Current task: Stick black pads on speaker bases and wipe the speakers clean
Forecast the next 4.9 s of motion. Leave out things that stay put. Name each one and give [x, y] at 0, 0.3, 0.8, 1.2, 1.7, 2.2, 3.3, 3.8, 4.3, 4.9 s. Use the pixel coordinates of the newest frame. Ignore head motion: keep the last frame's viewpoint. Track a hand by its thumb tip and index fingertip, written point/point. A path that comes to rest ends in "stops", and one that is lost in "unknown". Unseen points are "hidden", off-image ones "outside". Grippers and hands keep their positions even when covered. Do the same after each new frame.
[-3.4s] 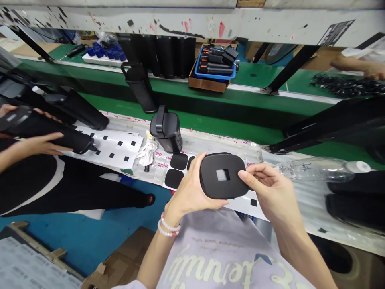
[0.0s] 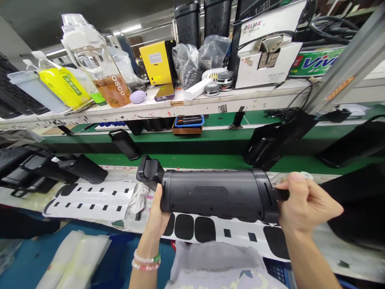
black speaker with handle: [220, 195] [221, 193] [210, 187] [233, 185] [228, 183] [204, 182] [199, 181] [200, 182] [204, 192] [198, 201]
white wiping cloth: hidden hidden [256, 213] [256, 213] [256, 213] [256, 213] [256, 213] [256, 213] [256, 213] [267, 197]
black pad with square cutout: [164, 191] [161, 193] [157, 196] hidden hidden hidden hidden hidden hidden hidden
left hand: [160, 182]/[171, 181] [165, 186]/[167, 180] [173, 215]/[141, 170] [160, 182]/[175, 178] [152, 179]/[163, 168] [146, 176]/[154, 170] [154, 185]/[144, 166] [155, 185]/[145, 167] [178, 189]/[176, 185] [177, 200]/[177, 200]

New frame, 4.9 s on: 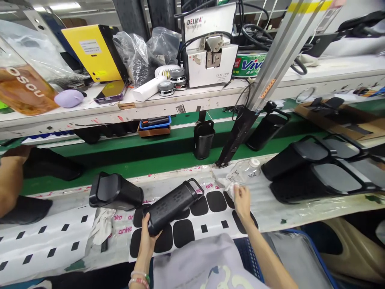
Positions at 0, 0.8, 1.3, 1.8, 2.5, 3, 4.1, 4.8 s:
white wiping cloth: [230, 188] [229, 202] [182, 186] [188, 194] [224, 203] [232, 200] [264, 186] [265, 160]
right hand: [237, 185]/[236, 189] [241, 191]/[230, 193] [180, 198]/[177, 191] [206, 179]/[194, 177] [240, 194]/[243, 196] [245, 189]/[243, 193] [286, 180]/[278, 180] [256, 158]/[254, 153]

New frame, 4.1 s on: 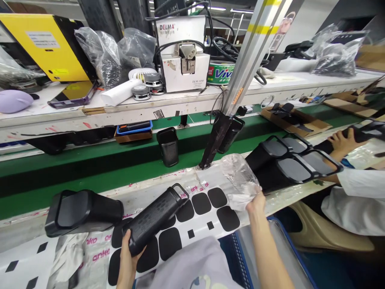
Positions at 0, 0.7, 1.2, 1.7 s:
white wiping cloth: [242, 185] [244, 158] [167, 193] [168, 199]
right hand: [258, 176]/[253, 177] [233, 158]/[232, 154] [172, 200]/[164, 192] [171, 209]/[161, 199]

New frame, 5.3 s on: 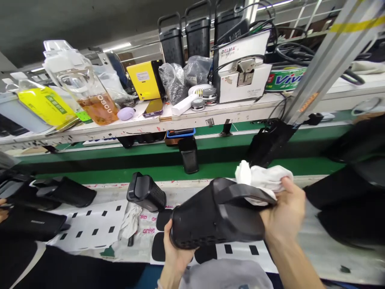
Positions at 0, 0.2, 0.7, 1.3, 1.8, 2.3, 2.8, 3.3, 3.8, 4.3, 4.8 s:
black speaker with handle: [214, 214] [219, 215] [214, 215] [218, 216] [211, 146] [203, 155] stops
black speaker with handle: [261, 148] [261, 148] [261, 148] [261, 148] [261, 148] [249, 148] [231, 165] [188, 215] [209, 211] stops
white wiping cloth: [263, 179] [264, 175] [257, 175] [266, 222] [215, 154] [239, 134] [233, 162] [223, 189] [244, 206] stops
left hand: [175, 217]/[184, 217] [177, 218]/[189, 222] [160, 220]/[174, 212] [179, 208]/[188, 213] [174, 223]/[179, 221] [172, 226]/[173, 222] [180, 222]/[183, 218] [178, 233]/[152, 202] [214, 229]/[196, 193] stops
right hand: [282, 177]/[273, 173] [279, 174]/[269, 173] [267, 174]/[256, 169] [253, 205]/[253, 216] [204, 152]/[205, 154] [231, 128]/[235, 125] [223, 148]/[223, 148] [241, 187]/[234, 194] [280, 255]/[260, 241] [279, 248]/[261, 243] [277, 250]/[265, 250]

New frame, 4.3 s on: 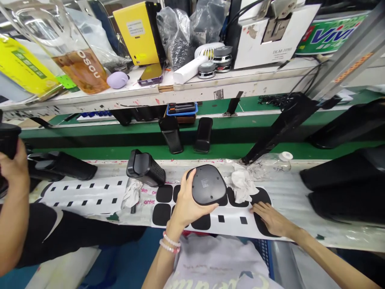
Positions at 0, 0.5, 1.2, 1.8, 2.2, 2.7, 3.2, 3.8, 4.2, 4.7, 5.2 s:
black speaker with handle: [208, 187] [211, 190] [215, 186] [212, 188] [199, 187] [199, 186] stops
black pad with square cutout: [265, 222] [267, 227] [279, 225] hidden [197, 185] [178, 180] [180, 176] [176, 177] stops
left hand: [213, 204]/[195, 170] [213, 203]/[195, 169] [211, 198]/[194, 168] [214, 203]/[191, 168] [215, 206]/[191, 167] [215, 206]/[197, 168] [215, 206]/[186, 166] [215, 206]/[189, 167] [215, 206]/[189, 167] stops
right hand: [268, 219]/[251, 215] [266, 220]/[255, 220] [284, 230]/[271, 227] [268, 191]/[273, 195] [229, 175]/[236, 174] [224, 177]/[232, 177] [219, 173]/[228, 174] [214, 174]/[222, 175] [213, 175]/[221, 175] stops

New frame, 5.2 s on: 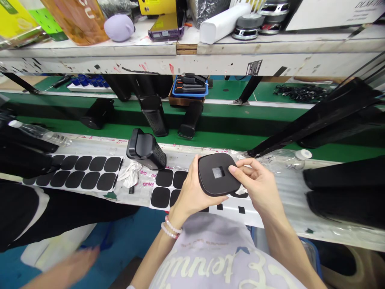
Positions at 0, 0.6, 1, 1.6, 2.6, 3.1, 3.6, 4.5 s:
black speaker with handle: [217, 175] [217, 175] [217, 175] [218, 175] [216, 176] [197, 178] [225, 186] [235, 167]
black pad with square cutout: [218, 173] [218, 173] [217, 173] [218, 174] [215, 173] [188, 172] [171, 178] hidden
left hand: [225, 198]/[197, 153] [210, 181]/[199, 156] [199, 174]/[194, 154] [201, 173]/[204, 157] [198, 171]/[201, 157] [182, 169]/[180, 155] [165, 168]/[180, 168] [166, 176]/[159, 147]
right hand: [229, 166]/[235, 168] [228, 166]/[233, 168] [229, 166]/[234, 168] [226, 168]/[233, 169] [232, 172]/[222, 171] [213, 185]/[211, 184] unknown

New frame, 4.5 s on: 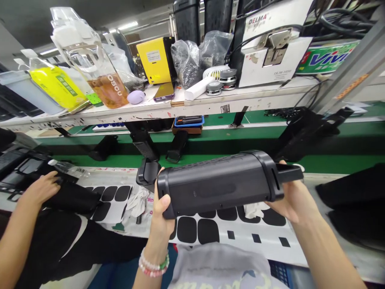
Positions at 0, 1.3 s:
black speaker with handle: [221, 184] [211, 155]
white wiping cloth: [255, 210] [217, 181]
left hand: [166, 194]/[162, 172] [165, 177]/[160, 160]
right hand: [275, 162]/[264, 168] [205, 192]/[207, 195]

